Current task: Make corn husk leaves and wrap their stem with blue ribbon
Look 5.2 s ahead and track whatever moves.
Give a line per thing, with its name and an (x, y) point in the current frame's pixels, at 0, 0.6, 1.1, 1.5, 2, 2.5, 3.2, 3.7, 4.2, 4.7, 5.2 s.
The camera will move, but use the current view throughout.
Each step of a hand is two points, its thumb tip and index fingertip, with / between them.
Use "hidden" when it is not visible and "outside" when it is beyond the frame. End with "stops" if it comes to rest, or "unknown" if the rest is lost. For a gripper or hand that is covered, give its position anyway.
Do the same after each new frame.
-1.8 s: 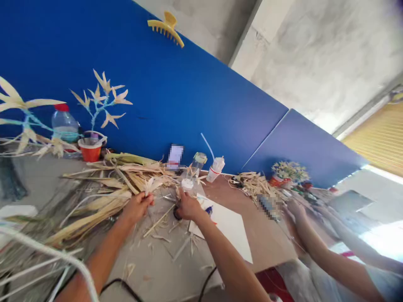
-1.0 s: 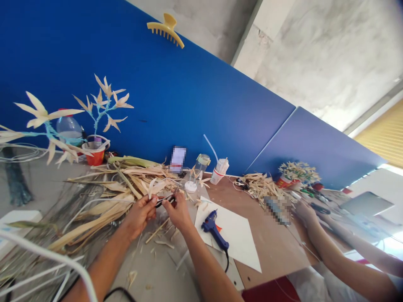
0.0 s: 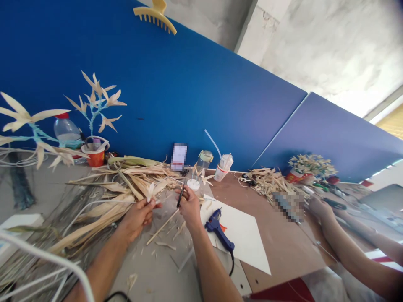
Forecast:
small corn husk leaf cluster: (152, 191) (147, 189) (140, 186) (139, 187) (135, 187) (123, 186) stops
black-handled scissors: (181, 195) (170, 198) (163, 203) (169, 202) (163, 204) (158, 215) (157, 216) (156, 215) (157, 216) (164, 214) (166, 218)
left hand: (159, 201)/(156, 203) (156, 196)/(154, 200) (151, 195)/(148, 199) (154, 196)/(151, 196) (150, 196)/(147, 198) (141, 191)/(137, 194) (142, 192)/(137, 193) unknown
right hand: (178, 195)/(180, 185) (168, 205)/(167, 194) (161, 210)/(161, 198) (166, 205)/(167, 195) (163, 210)/(161, 199) (160, 221)/(156, 216) (159, 222)/(154, 218) (157, 222)/(154, 219) (158, 223)/(153, 218) (163, 221)/(160, 218) (165, 226)/(163, 226)

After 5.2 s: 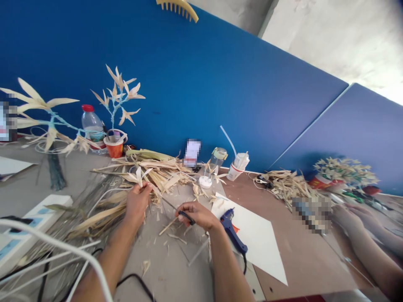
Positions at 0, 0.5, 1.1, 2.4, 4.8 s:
right hand: (178, 218)/(175, 219) (178, 218)/(175, 218) (176, 218)/(175, 217) (176, 221)/(174, 219) (187, 191)/(183, 198)

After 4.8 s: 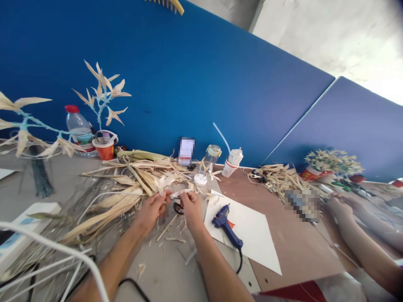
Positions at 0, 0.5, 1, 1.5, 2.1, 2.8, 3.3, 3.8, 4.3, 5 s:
small corn husk leaf cluster: hidden (167, 186) (174, 191) (175, 193) (176, 193) (176, 194) (174, 194) (173, 195) (172, 192) (167, 190)
right hand: (181, 191)/(178, 198) (180, 193)/(180, 201) (181, 193)/(180, 201) (180, 195)/(179, 202) (180, 195)/(181, 204) (180, 195)/(178, 203) (176, 195)/(176, 204) (175, 196)/(174, 203) (178, 193)/(176, 199) (186, 194)/(182, 190)

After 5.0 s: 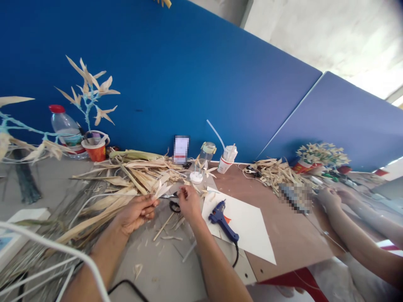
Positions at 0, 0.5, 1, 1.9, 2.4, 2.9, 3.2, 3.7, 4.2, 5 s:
small corn husk leaf cluster: (162, 190) (163, 190) (170, 191) (170, 191) (170, 192) (170, 192) (170, 192) (169, 194) (168, 194) (162, 188)
left hand: (158, 199)/(154, 201) (162, 196)/(160, 199) (166, 197)/(163, 199) (167, 200)/(163, 204) (167, 201)/(163, 205) (167, 201)/(164, 206) (167, 202)/(162, 208) (165, 201)/(159, 207) (164, 200)/(160, 205) (157, 196)/(153, 200)
right hand: (182, 192)/(178, 189) (172, 194)/(170, 198) (169, 197)/(169, 201) (169, 197)/(169, 201) (168, 197)/(169, 203) (168, 198)/(168, 203) (168, 198)/(170, 204) (167, 199)/(169, 205) (173, 196)/(174, 199) (198, 182)/(197, 189)

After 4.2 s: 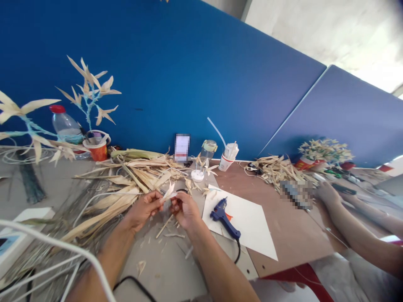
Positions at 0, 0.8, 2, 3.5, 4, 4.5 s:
small corn husk leaf cluster: (169, 192) (163, 186) (156, 183) stops
blue hot glue gun: (223, 216) (223, 216) (223, 216) (201, 202) (179, 197) (178, 200)
left hand: (166, 199)/(162, 203) (159, 195)/(155, 198) (154, 192)/(149, 194) stops
right hand: (175, 194)/(176, 198) (200, 180)/(198, 187) (185, 184)/(186, 179) (205, 214)/(196, 209) (180, 207)/(176, 208) (179, 210)/(176, 210)

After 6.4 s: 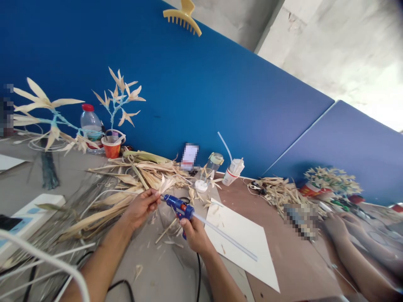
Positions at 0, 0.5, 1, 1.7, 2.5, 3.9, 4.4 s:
blue hot glue gun: (180, 208) (182, 206) (182, 207) (183, 206) (184, 206) (220, 227) (227, 234)
right hand: (182, 218)/(175, 217) (184, 216)/(176, 218) (184, 216)/(176, 219) (184, 215)/(176, 218) (186, 215)/(178, 218) (218, 234)/(221, 230) (197, 214)/(194, 210)

